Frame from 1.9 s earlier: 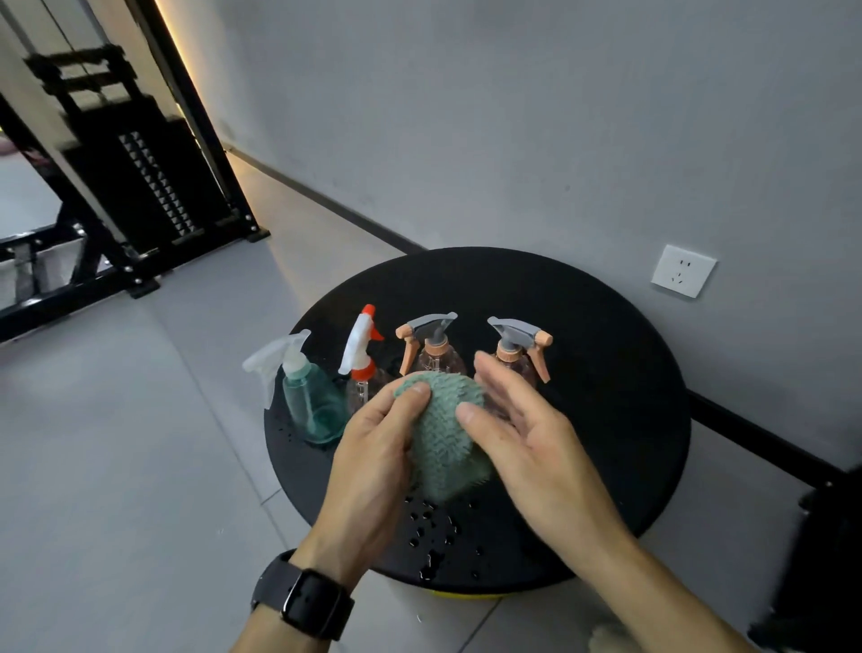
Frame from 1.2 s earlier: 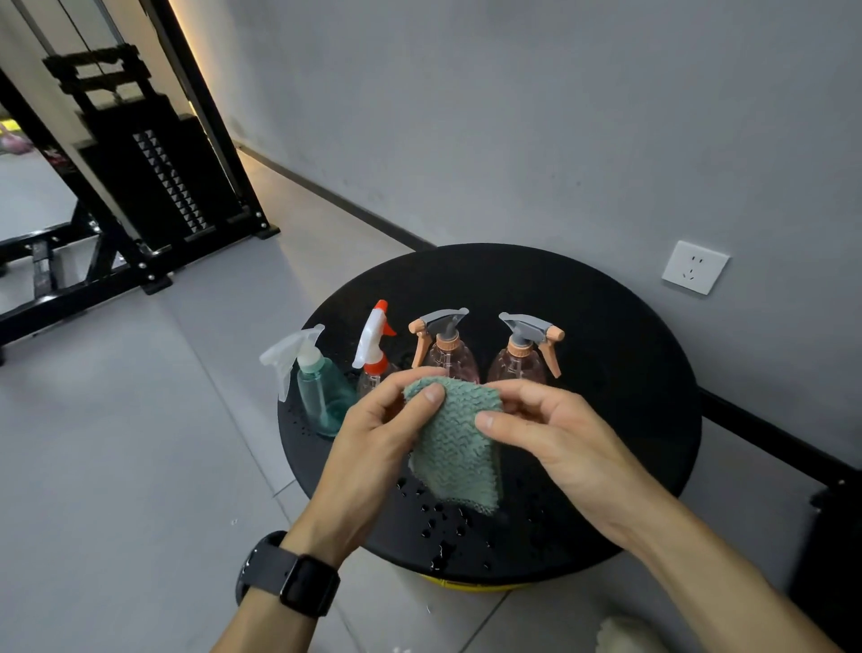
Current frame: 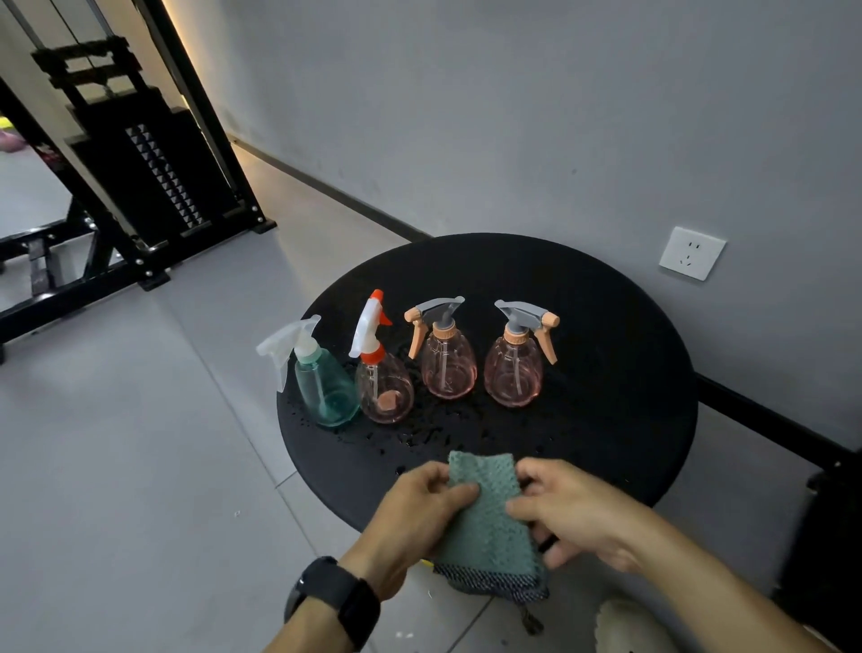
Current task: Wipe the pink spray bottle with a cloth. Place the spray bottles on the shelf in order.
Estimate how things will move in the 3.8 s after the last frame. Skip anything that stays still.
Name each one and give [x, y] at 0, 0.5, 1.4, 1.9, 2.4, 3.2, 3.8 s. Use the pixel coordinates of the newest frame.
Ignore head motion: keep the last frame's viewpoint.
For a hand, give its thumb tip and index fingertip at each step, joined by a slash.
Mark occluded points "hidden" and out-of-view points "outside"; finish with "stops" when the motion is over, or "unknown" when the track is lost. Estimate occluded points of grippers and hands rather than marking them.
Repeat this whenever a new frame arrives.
green cleaning cloth: [488, 525] [492, 504] [498, 510] [495, 524] stops
pink spray bottle with grey and peach trigger: [515, 361] [515, 361] [515, 361] [515, 361] [515, 361] [507, 359] [560, 357]
left hand: [477, 482]/[476, 488] [482, 472]/[465, 463] [484, 500]/[493, 468] [486, 472]/[492, 444] [487, 459]/[495, 429] [505, 457]/[517, 432] [527, 426]/[525, 395]
right hand: [507, 503]/[488, 499] [511, 483]/[511, 463] [506, 475]/[494, 459] [516, 335]/[505, 329] [525, 298]/[538, 266] [525, 318]/[527, 310] [581, 292]/[574, 287]

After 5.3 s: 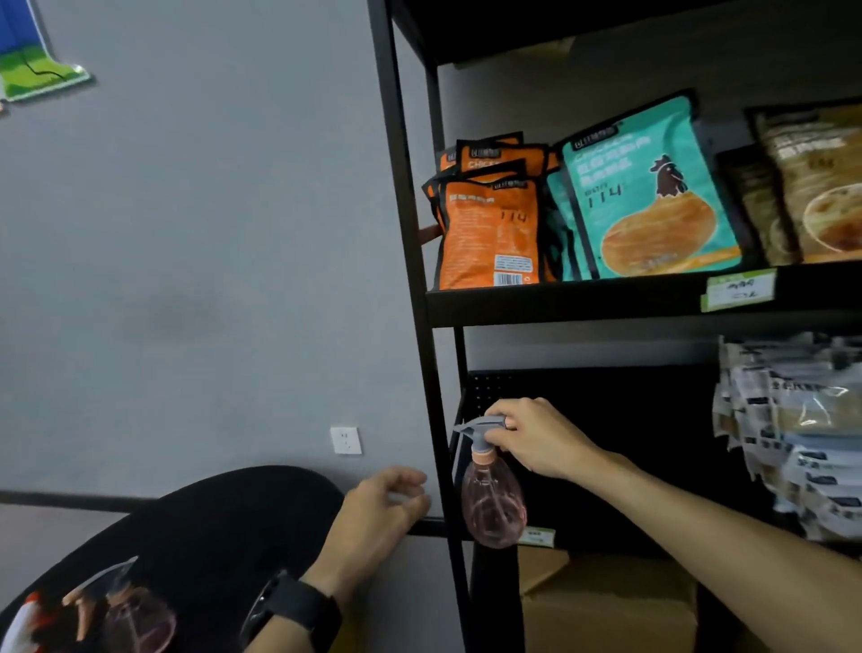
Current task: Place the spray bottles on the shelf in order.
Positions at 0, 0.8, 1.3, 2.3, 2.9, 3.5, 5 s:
pink spray bottle with grey and peach trigger: [492, 489] [487, 463] [486, 468] [473, 468] stops
left hand: [425, 491]/[425, 475] [449, 486]/[453, 474] [444, 492]/[447, 481] [403, 458]/[409, 447] [355, 445]/[363, 432] [158, 525]/[167, 505] [83, 640]/[83, 624]
right hand: [490, 432]/[485, 431] [491, 419]/[488, 421] [492, 427]/[488, 429] [491, 403]/[496, 400] [451, 391]/[457, 395] [249, 479]/[256, 484] [107, 603]/[128, 587]

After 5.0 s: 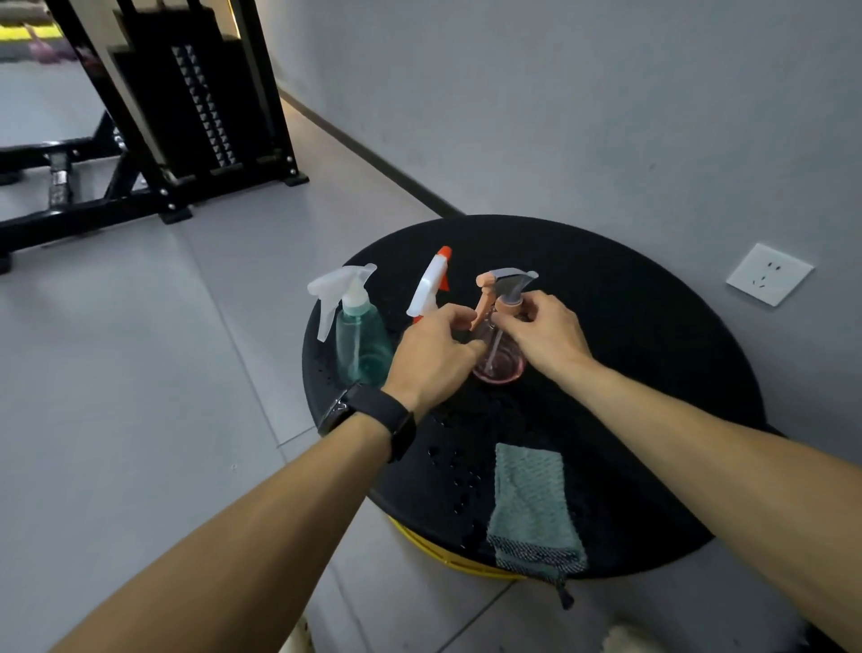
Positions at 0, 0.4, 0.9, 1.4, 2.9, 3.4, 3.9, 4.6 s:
pink spray bottle with grey and peach trigger: [501, 337] [512, 333] [762, 314] hidden hidden hidden hidden hidden
left hand: [485, 338]/[481, 317] [508, 299]/[494, 289] [751, 259]/[686, 192] unknown
right hand: [496, 307]/[509, 301] [513, 297]/[520, 294] [771, 222]/[762, 243] unknown

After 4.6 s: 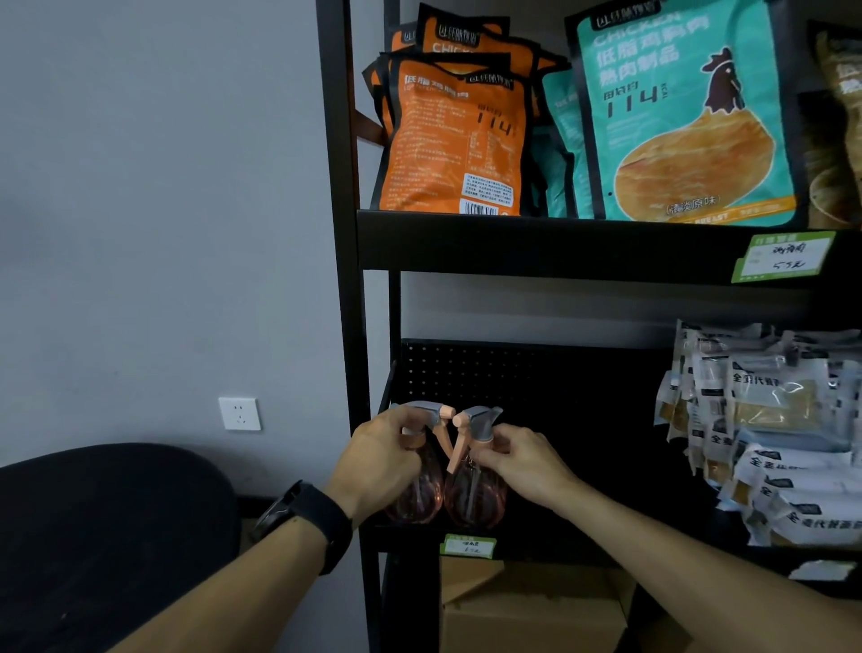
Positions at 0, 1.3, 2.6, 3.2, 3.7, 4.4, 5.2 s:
left hand: [396, 454]/[435, 418] outside outside outside outside outside outside
right hand: [472, 450]/[473, 442] outside outside outside outside outside outside

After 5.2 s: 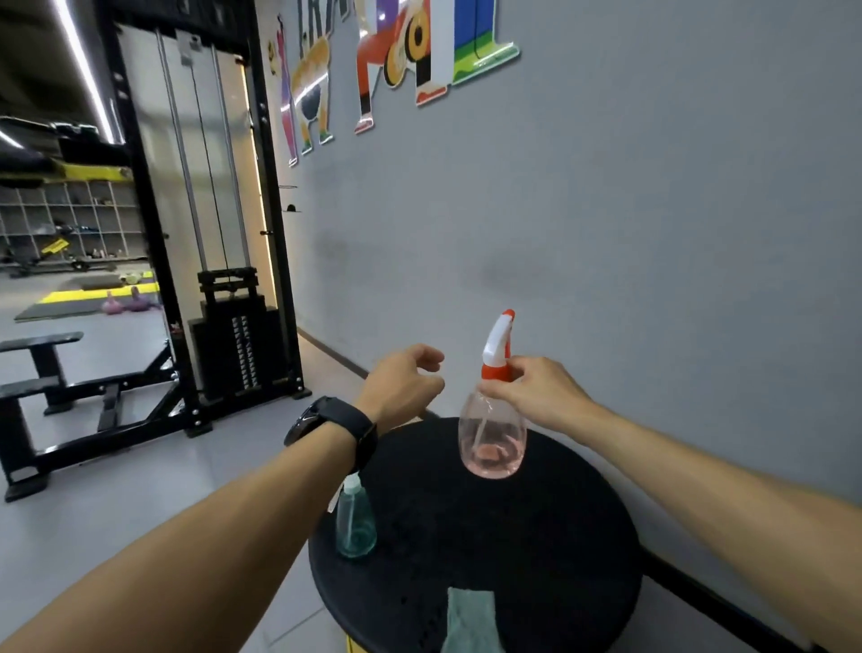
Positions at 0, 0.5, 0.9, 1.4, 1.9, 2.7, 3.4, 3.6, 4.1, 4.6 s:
pink spray bottle with red and white trigger: [493, 415] [591, 426] [766, 449] outside outside outside outside outside outside outside
left hand: [438, 380]/[443, 353] [506, 353]/[514, 325] [645, 368]/[653, 338] outside outside outside outside outside outside outside
right hand: [475, 383]/[487, 374] [558, 378]/[568, 374] [704, 387]/[714, 395] outside outside outside outside outside outside outside

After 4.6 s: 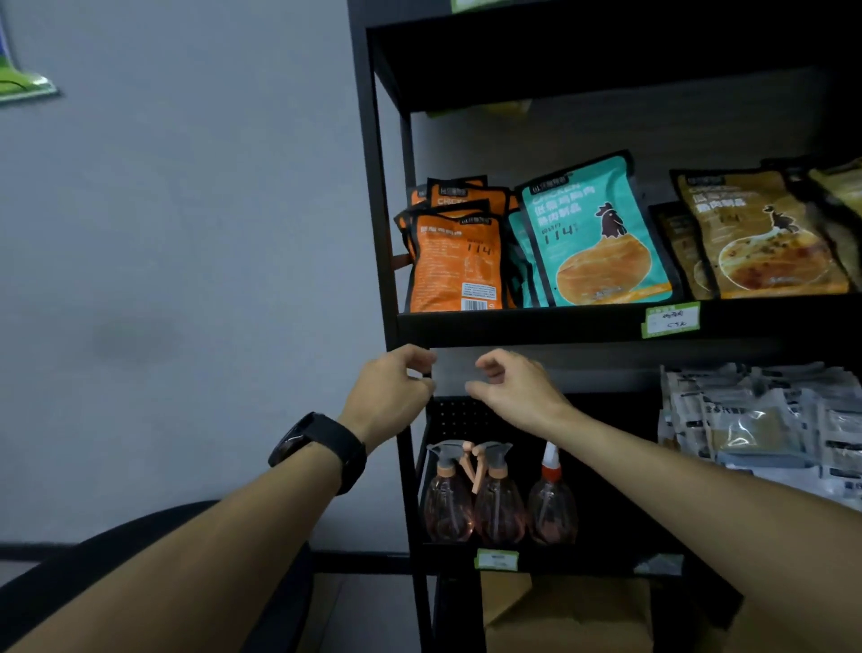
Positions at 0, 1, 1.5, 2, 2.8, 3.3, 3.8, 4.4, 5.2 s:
teal spray bottle with white trigger: hidden outside outside outside outside outside outside [229, 430] [522, 429]
left hand: [427, 375]/[435, 353] outside outside outside outside outside outside [156, 386]/[177, 358] [480, 402]/[492, 382]
right hand: [465, 381]/[474, 358] outside/[26, 517] outside outside outside outside outside [200, 392]/[220, 389] [507, 383]/[509, 379]

